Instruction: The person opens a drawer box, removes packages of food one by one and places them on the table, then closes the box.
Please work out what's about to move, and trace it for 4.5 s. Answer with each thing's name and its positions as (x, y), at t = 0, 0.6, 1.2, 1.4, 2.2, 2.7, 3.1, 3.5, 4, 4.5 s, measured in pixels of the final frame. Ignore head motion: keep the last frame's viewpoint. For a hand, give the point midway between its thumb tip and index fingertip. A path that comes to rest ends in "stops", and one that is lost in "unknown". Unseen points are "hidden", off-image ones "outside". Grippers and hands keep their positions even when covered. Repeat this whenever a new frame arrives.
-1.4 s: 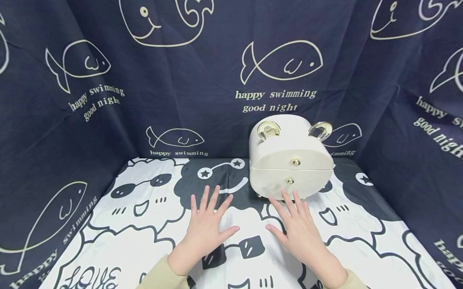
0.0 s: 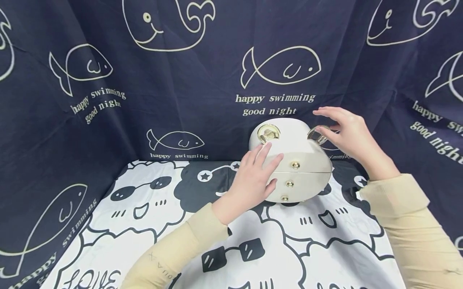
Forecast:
cream arched-front drawer with gold knob: (297, 163) (297, 163) (293, 161) (293, 162) (291, 162) (290, 161) (290, 162) (293, 166) (295, 171) (297, 175)
left hand: (283, 168) (302, 168) (311, 166) (310, 166) (305, 166) (306, 168) (308, 173) (310, 178) (312, 186) (315, 193)

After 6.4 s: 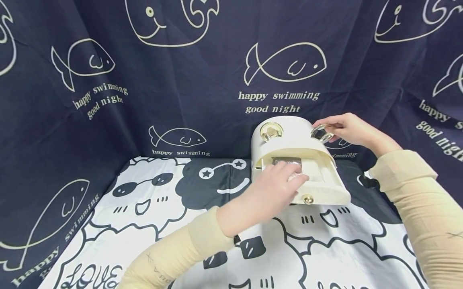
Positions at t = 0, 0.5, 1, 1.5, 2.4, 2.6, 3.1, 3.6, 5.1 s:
clear packet of brown snack: (299, 166) (299, 166) (299, 169) (298, 169) (303, 169) (304, 168) (311, 162) (315, 159) (299, 146)
left hand: (305, 182) (297, 177) (295, 182) (293, 179) (301, 173) (301, 170) (309, 162) (306, 150) (279, 134)

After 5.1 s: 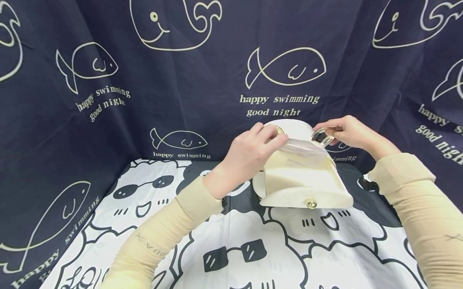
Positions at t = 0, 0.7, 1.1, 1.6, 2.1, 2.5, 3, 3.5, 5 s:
clear packet of brown snack: (300, 148) (259, 139) (244, 143) (236, 150) (229, 156) (229, 159) (231, 162) (233, 165) (228, 170)
left hand: (280, 136) (245, 134) (232, 139) (228, 146) (223, 149) (224, 153) (228, 156) (229, 159) (229, 177)

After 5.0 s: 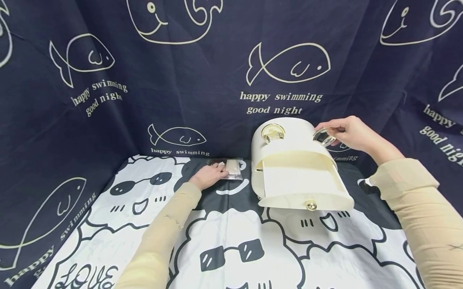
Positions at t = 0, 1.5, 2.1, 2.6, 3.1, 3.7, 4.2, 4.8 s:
left hand: (228, 175) (242, 186) (274, 199) (299, 207) (316, 211) (322, 214) (323, 212) (320, 207)

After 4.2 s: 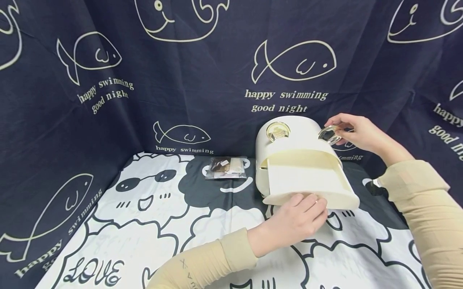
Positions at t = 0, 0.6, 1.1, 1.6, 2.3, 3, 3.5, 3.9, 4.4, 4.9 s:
cream arched-front drawer with gold knob: (309, 181) (308, 181) (308, 180) (307, 179) (305, 175) (302, 168) (300, 164) stops
left hand: (328, 211) (325, 206) (325, 206) (323, 201) (321, 193) (316, 182) (315, 176) (313, 171) (314, 171) (309, 182)

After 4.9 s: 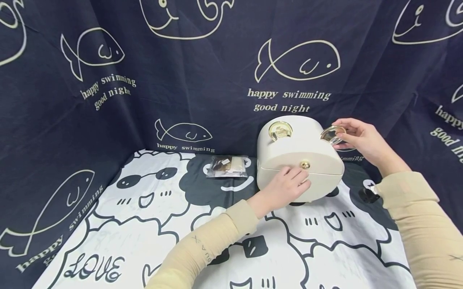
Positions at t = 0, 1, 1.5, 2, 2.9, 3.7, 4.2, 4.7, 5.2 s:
cream rectangular drawer with gold knob: (311, 184) (300, 183) (300, 184) (301, 185) (302, 187) (304, 190) (306, 195) (308, 197) (308, 198)
left hand: (311, 182) (310, 186) (310, 187) (310, 191) (312, 197) (312, 205) (317, 216) (319, 220) (319, 223)

